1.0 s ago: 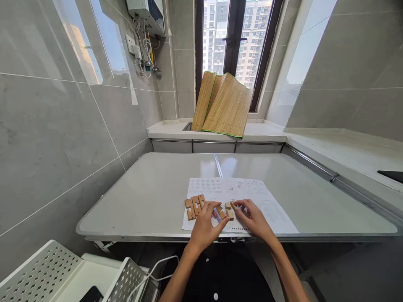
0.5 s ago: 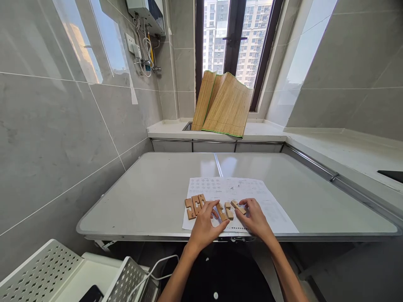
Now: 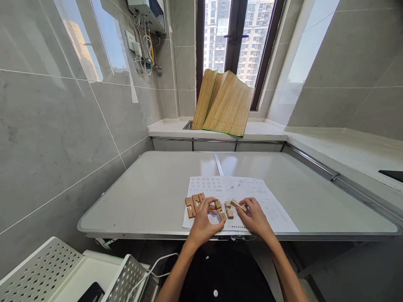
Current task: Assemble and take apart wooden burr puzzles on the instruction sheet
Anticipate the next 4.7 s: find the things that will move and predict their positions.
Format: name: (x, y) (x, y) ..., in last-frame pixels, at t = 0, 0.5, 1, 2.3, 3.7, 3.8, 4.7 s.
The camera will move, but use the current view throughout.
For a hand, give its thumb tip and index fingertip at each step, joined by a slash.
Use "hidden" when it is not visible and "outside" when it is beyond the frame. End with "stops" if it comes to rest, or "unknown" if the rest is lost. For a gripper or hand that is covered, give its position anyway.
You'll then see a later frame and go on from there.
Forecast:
light wooden slotted puzzle piece: (237, 206) (237, 205) (236, 202) (229, 216) (229, 216) (229, 216) (219, 205)
left hand: (224, 221)/(220, 202) (226, 222)/(222, 202) (226, 221)/(224, 201) (229, 226)/(229, 206) (231, 235)/(232, 211) (231, 235)/(232, 210) (225, 217)/(218, 199)
right hand: (239, 207)/(239, 207) (238, 206)/(239, 207) (238, 204)/(236, 204) (234, 219)/(233, 215) (233, 220)/(234, 216) (233, 220)/(233, 216) (232, 213)/(232, 210)

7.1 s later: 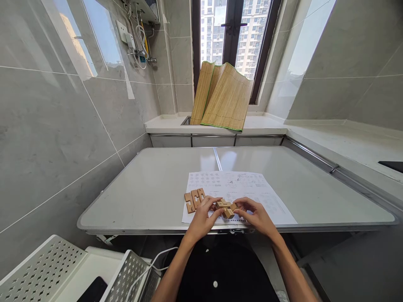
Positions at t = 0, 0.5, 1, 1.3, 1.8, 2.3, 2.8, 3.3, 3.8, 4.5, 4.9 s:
light wooden notched puzzle piece: (226, 209) (227, 211) (229, 212) (229, 212) (228, 211) (229, 212) (230, 213) (234, 202) (248, 188) (253, 187) (257, 186)
light wooden notched puzzle piece: (232, 207) (230, 208) (231, 209) (231, 209) (230, 207) (230, 209) (230, 211) (234, 202) (249, 188) (254, 187) (259, 186)
light wooden slotted puzzle piece: (225, 206) (225, 208) (227, 210) (228, 210) (226, 208) (227, 209) (229, 212) (232, 201) (247, 188) (252, 188) (257, 187)
left hand: (223, 209)/(225, 199) (227, 211)/(229, 201) (235, 225)/(230, 201) (234, 225)/(230, 200) (232, 224)/(228, 199) (232, 226)/(229, 200) (229, 227)/(230, 201) (230, 223)/(227, 196) (228, 218)/(229, 205) stops
right hand: (234, 210)/(233, 205) (233, 210)/(232, 206) (235, 211)/(233, 205) (235, 211)/(233, 206) (237, 205)/(231, 202) (234, 211)/(229, 209) (235, 206)/(242, 219) (239, 198)/(241, 210) (253, 188)/(260, 193) (250, 188)/(251, 189) (244, 188)/(250, 185)

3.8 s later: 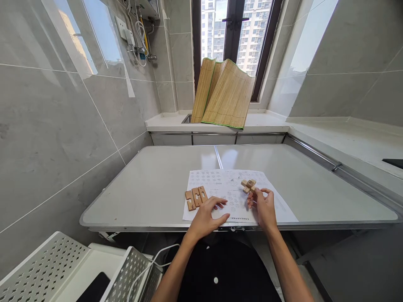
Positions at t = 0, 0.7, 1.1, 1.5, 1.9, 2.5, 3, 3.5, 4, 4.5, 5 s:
light wooden notched puzzle piece: (249, 186) (254, 185) (258, 184) (268, 185) stops
light wooden notched puzzle piece: (249, 186) (254, 185) (259, 184) (268, 185) stops
light wooden slotted puzzle piece: (248, 186) (253, 186) (257, 185) (267, 185) stops
right hand: (254, 186)/(261, 190) (251, 186)/(252, 187) (245, 185)/(251, 183) (242, 190)/(245, 186) (236, 193)/(235, 196) stops

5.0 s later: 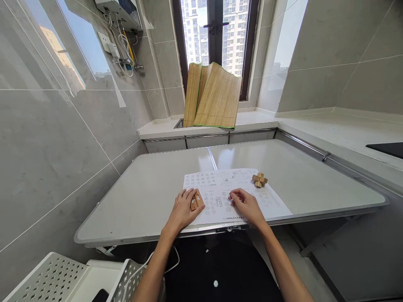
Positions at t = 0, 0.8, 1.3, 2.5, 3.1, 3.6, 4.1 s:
flat brown notched puzzle piece: (193, 204) (194, 207) (194, 209) (197, 215) (208, 218) (203, 214) (204, 210)
flat brown slotted puzzle piece: (200, 200) (200, 203) (200, 205) (203, 211) (213, 214) (216, 201) (218, 200)
left hand: (203, 206)/(198, 190) (205, 210)/(199, 194) (208, 212)/(201, 196) (215, 218)/(206, 201) (227, 222)/(218, 201) (220, 223)/(212, 197) (208, 222)/(198, 195)

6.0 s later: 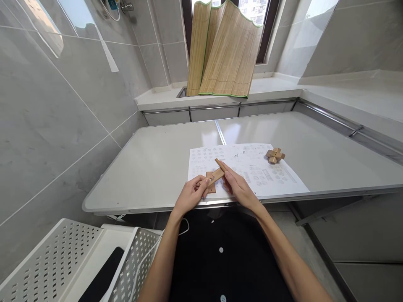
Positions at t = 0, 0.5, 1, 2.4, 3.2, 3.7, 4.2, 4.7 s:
right hand: (226, 172)/(218, 160) (222, 175)/(216, 160) (221, 176)/(214, 161) (222, 175)/(215, 163) (224, 174)/(213, 166) (220, 177)/(210, 170) (218, 180)/(209, 174) (218, 180)/(209, 172)

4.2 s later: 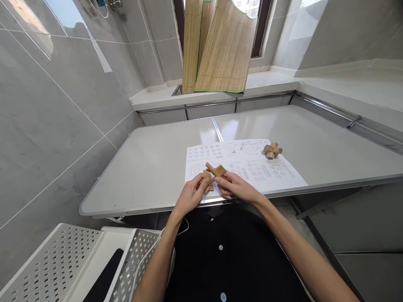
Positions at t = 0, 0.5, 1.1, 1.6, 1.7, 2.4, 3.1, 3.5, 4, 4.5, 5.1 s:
flat brown notched puzzle piece: (215, 174) (215, 174) (215, 174) (216, 175) (216, 175) (197, 165) (209, 180) (207, 183) (206, 181) (211, 182) (243, 150)
flat brown notched puzzle piece: (209, 184) (209, 184) (209, 184) (209, 184) (209, 184) (208, 181) (227, 162) (216, 172) (209, 181) (209, 182) (241, 150)
flat brown slotted puzzle piece: (213, 169) (213, 169) (211, 171) (212, 169) (212, 169) (198, 165) (209, 179) (210, 183) (212, 178) (212, 175) (245, 146)
left hand: (210, 179)/(213, 184) (210, 178)/(213, 184) (211, 179)/(213, 185) (211, 179)/(214, 186) (211, 179)/(214, 186) (193, 171)/(196, 174) (202, 176)/(204, 180) (204, 179)/(206, 183) (200, 178)/(205, 181) (200, 176)/(204, 164) (195, 173)/(201, 169)
right hand: (215, 179)/(205, 173) (214, 179)/(206, 171) (215, 179)/(205, 171) (216, 179)/(206, 173) (216, 179)/(205, 173) (208, 189)/(208, 166) (223, 170)/(227, 151) (212, 183)/(214, 161) (205, 195)/(206, 173) (203, 193)/(209, 173) (233, 155)/(245, 144)

